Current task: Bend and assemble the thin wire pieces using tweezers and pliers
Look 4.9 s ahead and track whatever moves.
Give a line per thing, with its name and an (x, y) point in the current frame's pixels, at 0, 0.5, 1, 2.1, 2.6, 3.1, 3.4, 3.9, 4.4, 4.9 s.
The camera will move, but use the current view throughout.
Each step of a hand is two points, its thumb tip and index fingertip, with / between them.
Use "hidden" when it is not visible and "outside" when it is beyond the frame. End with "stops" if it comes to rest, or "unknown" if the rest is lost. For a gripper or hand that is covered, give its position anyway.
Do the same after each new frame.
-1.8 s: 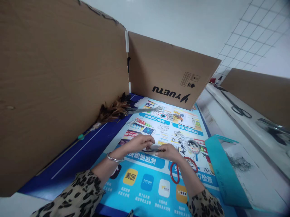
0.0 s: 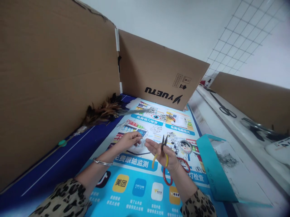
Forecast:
yellow-handled pliers: (162, 149) (151, 152) (150, 150) (148, 151) (149, 151) (151, 152) (151, 152) (150, 153) (156, 145) (155, 146)
thin silver wire piece: (142, 139) (142, 142) (142, 144) (142, 146) (143, 146) (145, 147) (145, 148) (143, 143) stops
left hand: (142, 138)/(142, 140) (143, 138)/(142, 140) (144, 138)/(143, 141) (144, 140)/(143, 141) (145, 141)/(145, 142) (146, 144)/(149, 145) (146, 146)/(150, 145) (142, 141)/(145, 138) (140, 141)/(141, 143) (140, 144)/(143, 144)
right hand: (167, 146)/(161, 154) (148, 153)/(148, 154) (151, 150)/(151, 146) (152, 150)/(150, 147) (148, 154)/(151, 151) (146, 155)/(151, 155) (146, 155)/(151, 159) (146, 154)/(150, 155) (153, 145)/(152, 148) (152, 146)/(151, 149)

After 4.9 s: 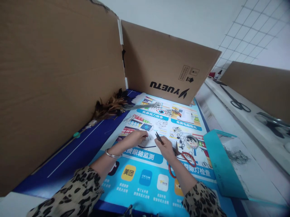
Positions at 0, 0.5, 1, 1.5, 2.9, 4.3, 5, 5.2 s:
yellow-handled pliers: (160, 140) (160, 140) (160, 140) (159, 140) (156, 143) (155, 143) (156, 146) (157, 147)
thin silver wire piece: (148, 137) (150, 141) (150, 142) (149, 141) (147, 136) (147, 137) (148, 142) (149, 144)
left hand: (146, 138)/(149, 138) (147, 150)/(149, 147) (148, 149)/(148, 150) (146, 148)/(147, 148) (148, 133)/(147, 133) (148, 133)/(147, 133) (147, 140)/(149, 141) (148, 142)/(150, 145)
right hand: (157, 140)/(157, 143) (157, 140)/(156, 143) (156, 140)/(156, 142) (156, 140)/(156, 143) (156, 144)/(157, 138) (155, 145)/(157, 141) (151, 150)/(153, 146) (152, 152)/(157, 151)

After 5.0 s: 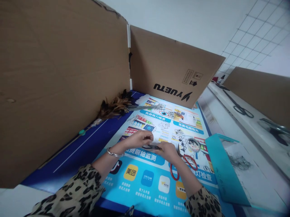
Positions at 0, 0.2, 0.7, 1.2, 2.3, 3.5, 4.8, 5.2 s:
left hand: (150, 141)/(152, 142) (151, 143)/(153, 146) (151, 139)/(153, 140) (152, 135)/(150, 135) (152, 136)/(150, 136) (152, 136)/(150, 136) (153, 139)/(153, 139) (154, 140)/(156, 142)
right hand: (154, 151)/(156, 148) (154, 153)/(159, 153) (155, 148)/(159, 149) (157, 146)/(161, 147) (157, 147)/(160, 145) (157, 147)/(160, 146) (153, 150)/(158, 150) (153, 152)/(159, 157)

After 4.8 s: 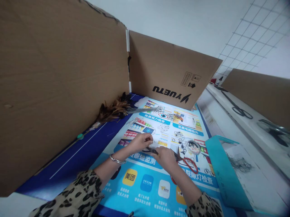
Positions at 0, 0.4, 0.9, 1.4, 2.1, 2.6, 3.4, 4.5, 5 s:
thin silver wire piece: (151, 145) (152, 147) (152, 147) (149, 143) (144, 148) (137, 144) stops
left hand: (152, 142)/(152, 142) (153, 143)/(155, 145) (153, 144)/(155, 145) (149, 143)/(149, 143) (139, 153)/(142, 155) (134, 146)/(137, 146) (132, 150)/(137, 146) (132, 142)/(135, 141) (132, 144)/(135, 143)
right hand: (152, 154)/(157, 154) (153, 155)/(158, 160) (153, 155)/(158, 161) (153, 150)/(159, 156) (154, 149)/(160, 155) unknown

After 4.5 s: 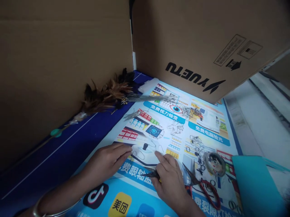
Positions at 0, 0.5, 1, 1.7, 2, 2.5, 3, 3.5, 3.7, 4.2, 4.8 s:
yellow-handled pliers: (155, 175) (156, 176) (159, 173) (164, 170) (162, 170) (161, 172) (162, 173) (177, 170) (171, 170) (167, 163) (164, 165)
thin silver wire piece: (138, 153) (138, 153) (138, 153) (140, 160) (146, 161) (146, 163) (147, 166) (143, 159) (153, 157) (156, 149) (154, 154)
left hand: (128, 154)/(133, 150) (128, 156)/(133, 153) (125, 155)/(135, 152) (134, 165)/(138, 165) (140, 177)/(144, 173) (138, 175)/(140, 176) (141, 176)/(150, 177) (141, 163)/(141, 162) (151, 159)/(149, 159) (154, 153)/(155, 149) (151, 155)/(156, 153)
right hand: (156, 178)/(155, 173) (156, 178)/(155, 174) (160, 173)/(159, 170) (160, 171)/(161, 165) (159, 173)/(160, 167) (156, 174)/(159, 170) (156, 176)/(159, 169) (173, 171)/(170, 164) (167, 172)/(168, 167) (164, 167)/(169, 163) (163, 168)/(168, 165)

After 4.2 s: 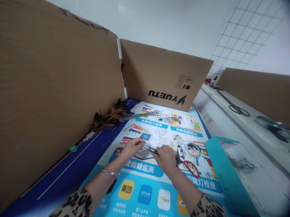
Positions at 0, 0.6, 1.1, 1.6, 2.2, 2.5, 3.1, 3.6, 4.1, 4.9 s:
yellow-handled pliers: (156, 152) (154, 154) (153, 155) (156, 152) (156, 151) (154, 153) (155, 154) (154, 154) (154, 154) (156, 161)
thin silver wire piece: (147, 145) (147, 149) (147, 151) (148, 147) (148, 147) (147, 149) (146, 150) (146, 151) (146, 150) (149, 158)
left hand: (145, 144)/(146, 144) (144, 148)/(147, 147) (145, 150)/(147, 151) (147, 146)/(149, 145) (147, 145)/(148, 146) (147, 146)/(147, 149) (147, 145)/(145, 152) (147, 146)/(145, 152) (146, 146)/(146, 150) (148, 156)/(150, 157)
right hand: (154, 154)/(157, 152) (153, 157)/(157, 154) (153, 157)/(157, 155) (155, 153)/(158, 152) (154, 153)/(158, 151) (154, 155)/(158, 153) (156, 155)/(157, 150) (155, 155)/(157, 151) (155, 156)/(158, 154) (151, 165)/(156, 164)

